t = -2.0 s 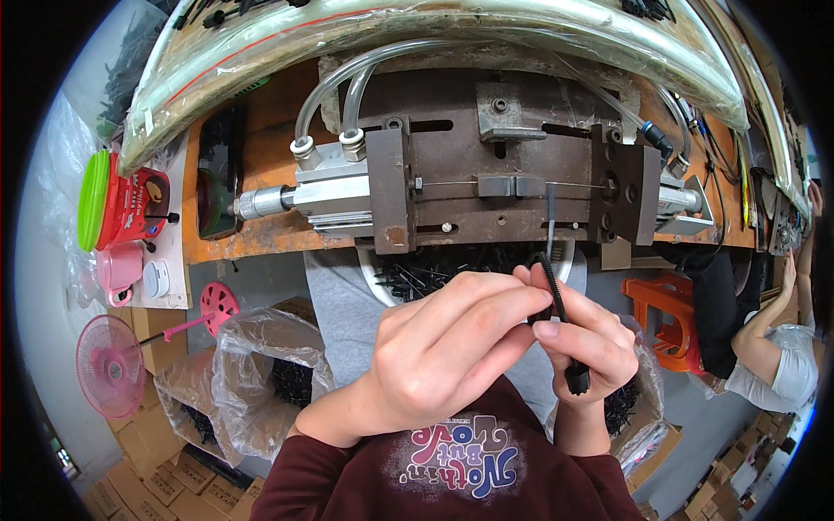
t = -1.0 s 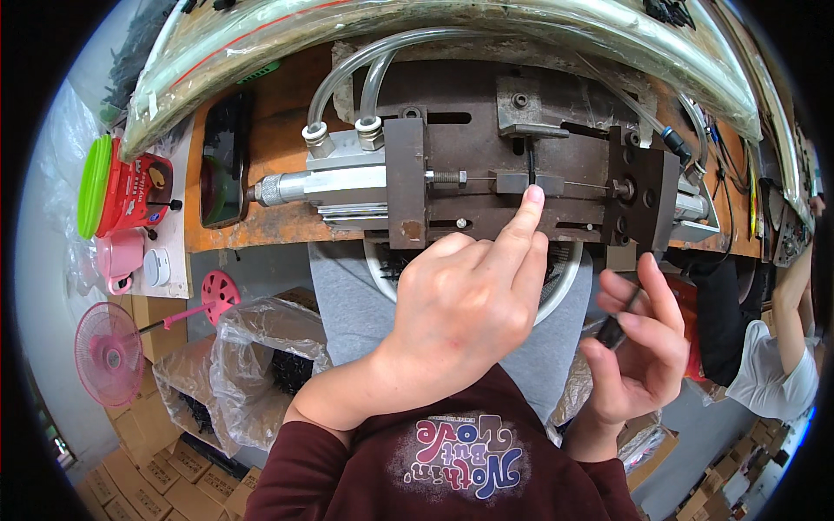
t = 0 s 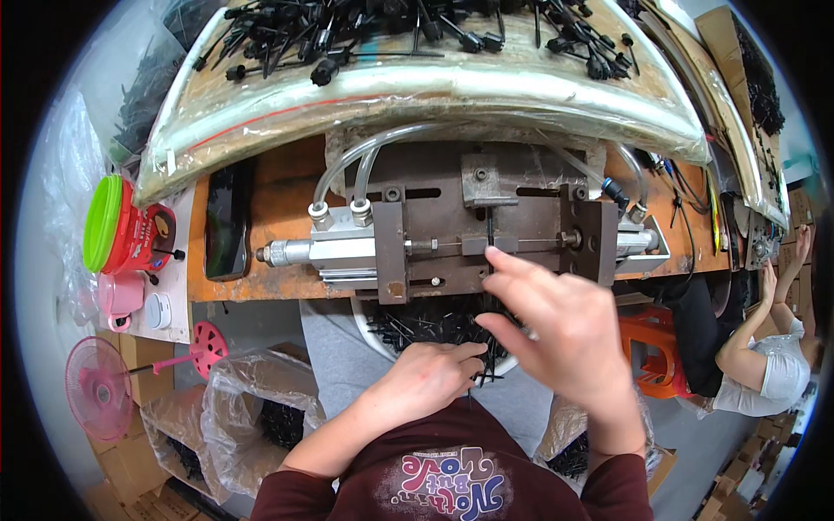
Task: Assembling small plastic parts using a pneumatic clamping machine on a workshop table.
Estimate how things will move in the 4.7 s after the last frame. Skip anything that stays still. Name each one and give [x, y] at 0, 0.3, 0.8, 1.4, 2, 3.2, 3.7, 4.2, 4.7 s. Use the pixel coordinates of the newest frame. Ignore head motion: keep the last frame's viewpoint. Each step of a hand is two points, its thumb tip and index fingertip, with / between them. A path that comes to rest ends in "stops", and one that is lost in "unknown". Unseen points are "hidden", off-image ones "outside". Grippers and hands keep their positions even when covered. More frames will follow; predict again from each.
bunch of black plastic stems: hidden [593, 47] [593, 47] [539, 40] outside [609, 312] [603, 318] [602, 324] [613, 312]
black plastic stem: hidden hidden hidden hidden hidden [497, 281] [493, 240] [490, 253] hidden
left hand: [471, 390]/[479, 365] [484, 398]/[501, 351] [479, 395]/[499, 357] [478, 398]/[493, 370] [478, 402]/[490, 374] [492, 345]/[497, 314] [495, 307]/[492, 284] [513, 362]/[537, 308] [488, 330]/[493, 303]
right hand: [505, 305]/[508, 280] [650, 62]/[645, 44] [602, 67]/[548, 17] [571, 54]/[527, 11] outside [594, 306]/[602, 300] [606, 308]/[609, 302] [596, 314]/[597, 306] [629, 295]/[605, 301]

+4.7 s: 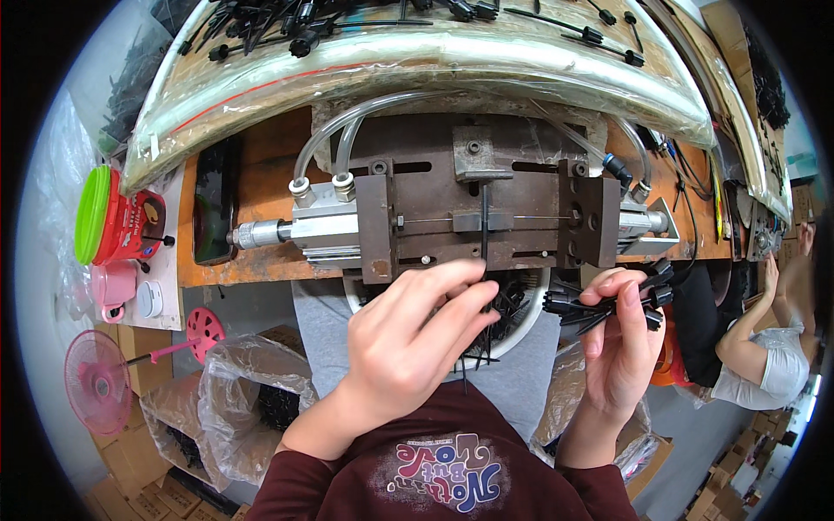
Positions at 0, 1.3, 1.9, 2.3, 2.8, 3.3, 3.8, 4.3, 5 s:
bunch of black plastic stems: [612, 300] [580, 323] [624, 305] [610, 312] [598, 312] [613, 312] [629, 342] [575, 328] [586, 330]
black plastic stem: hidden hidden [487, 248] [484, 223] [484, 235] hidden hidden hidden hidden
black plastic stem: hidden hidden hidden hidden hidden [482, 229] [483, 220] [479, 264] hidden
left hand: [481, 317]/[485, 290] [522, 399]/[542, 356] [479, 330]/[484, 301] [481, 295]/[487, 270] [513, 363]/[544, 334] [481, 305]/[486, 280] [485, 294]/[486, 269] [508, 371]/[512, 337] [489, 312]/[497, 273]
right hand: [630, 283]/[605, 288] [594, 300]/[566, 318] [663, 286]/[631, 296] [637, 292]/[611, 301] [604, 302]/[583, 304] [609, 312]/[598, 297] [583, 314]/[605, 299] [555, 299]/[566, 275] [562, 312]/[580, 302]

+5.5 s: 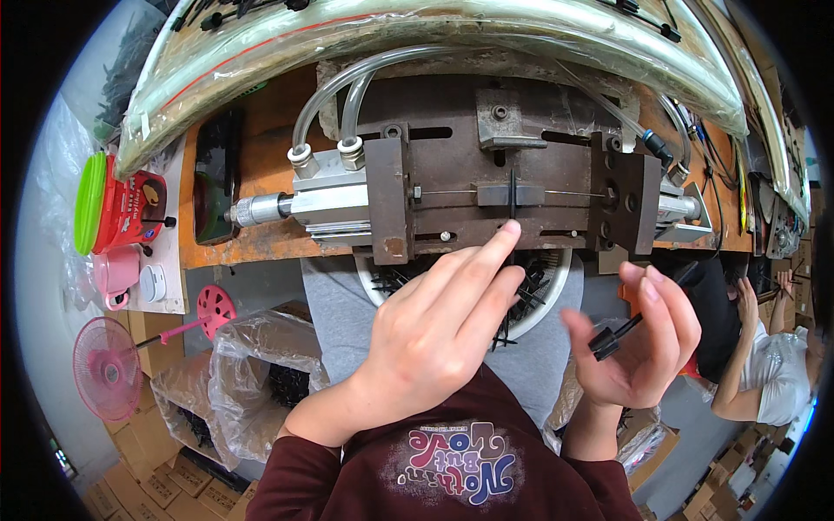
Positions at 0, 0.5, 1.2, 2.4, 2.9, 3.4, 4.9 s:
black plastic stem: [512, 218] [512, 193] hidden hidden hidden hidden hidden
black plastic stem: [639, 317] [584, 280] [513, 195] hidden hidden hidden hidden
black plastic stem: hidden hidden outside outside [662, 67] [514, 229] hidden
black plastic stem: hidden hidden [643, 16] [658, 30] [696, 163] [575, 303] [509, 204]
left hand: [498, 299]/[512, 269] [498, 277]/[507, 251] [485, 377]/[492, 346] [506, 398]/[511, 367] [496, 360]/[503, 341] [499, 306]/[527, 270] [501, 287]/[510, 258]
right hand: [558, 313]/[642, 283] [544, 323]/[567, 312] [516, 278]/[520, 257] [649, 28]/[637, 11] [681, 157]/[670, 114] [570, 301]/[557, 269] [579, 306]/[581, 270]

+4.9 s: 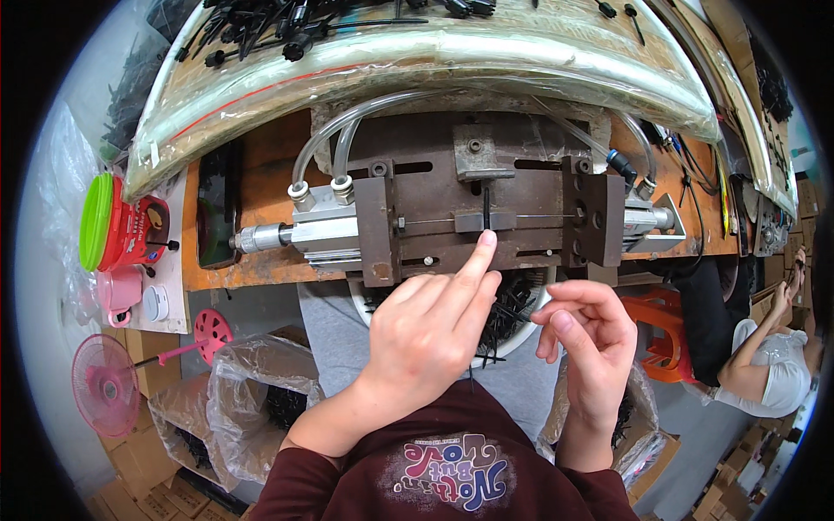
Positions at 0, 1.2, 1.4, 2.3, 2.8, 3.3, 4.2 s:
left hand: [482, 304]/[488, 277] [360, 276]/[355, 267] [359, 281]/[354, 269] [361, 281]/[353, 260] [361, 288]/[346, 252] [360, 248]/[354, 230] [355, 259]/[352, 250]
right hand: [554, 318]/[555, 284] [453, 344]/[428, 333] [447, 330]/[426, 315] [493, 331]/[486, 312] [493, 372]/[486, 360] [475, 368]/[471, 358] [560, 256]/[554, 255]

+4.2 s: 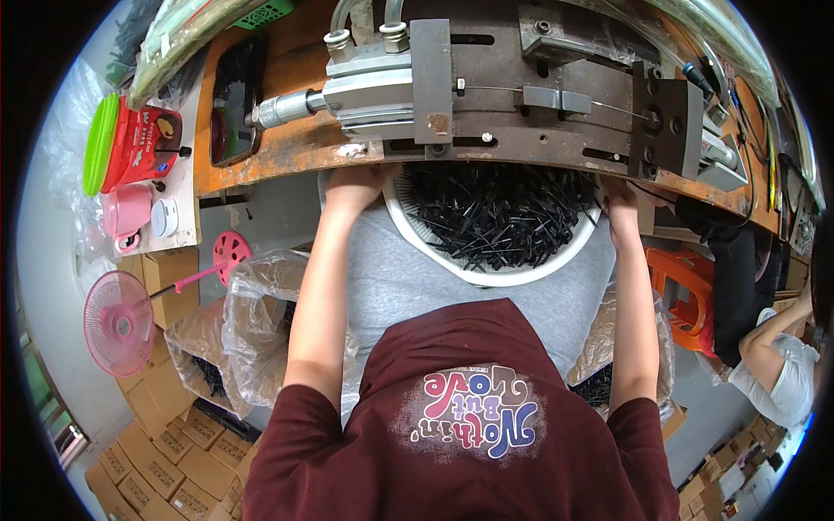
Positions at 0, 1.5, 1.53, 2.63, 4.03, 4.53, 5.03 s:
left hand: [389, 163]/[385, 154] [412, 218]/[383, 221] [410, 218]/[381, 223] unknown
right hand: [607, 186]/[600, 185] [606, 213]/[615, 200] [607, 224]/[619, 210] [574, 296]/[575, 291] unknown

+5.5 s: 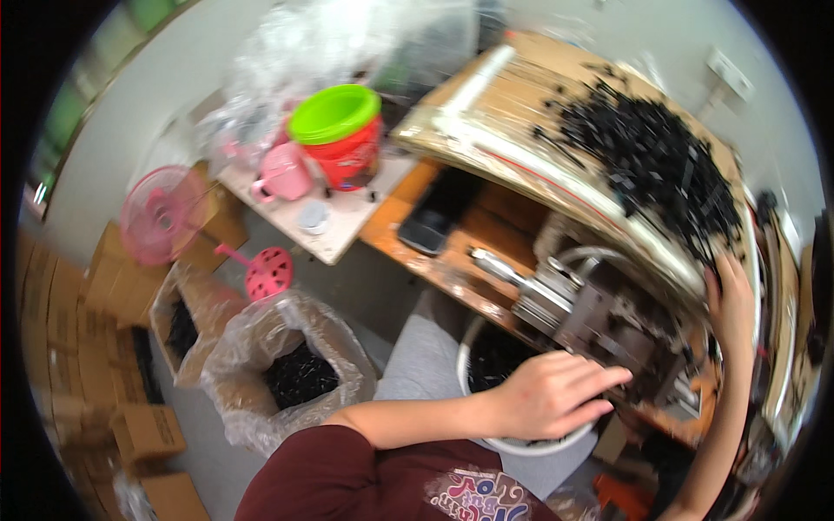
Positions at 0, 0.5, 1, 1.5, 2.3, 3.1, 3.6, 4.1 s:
black plastic stem: hidden hidden hidden [622, 376] [609, 351] hidden hidden hidden
black plastic stem: hidden hidden hidden [632, 388] [632, 416] [616, 371] [609, 352] [617, 352]
black plastic stem: hidden hidden hidden [642, 392] [650, 418] [632, 413] [651, 420] [642, 372]
left hand: [601, 409]/[624, 370] [593, 422]/[620, 383] [610, 420]/[640, 382] [593, 412]/[613, 398] [579, 393]/[594, 379] [582, 417]/[600, 398] [581, 394]/[593, 378] [596, 408]/[621, 389]
right hand: [711, 273]/[717, 265] [719, 290]/[722, 280] [734, 333]/[733, 318] [624, 384]/[612, 376] [648, 416]/[608, 424] [634, 404]/[606, 401] [652, 421]/[625, 425] [650, 365]/[643, 355]

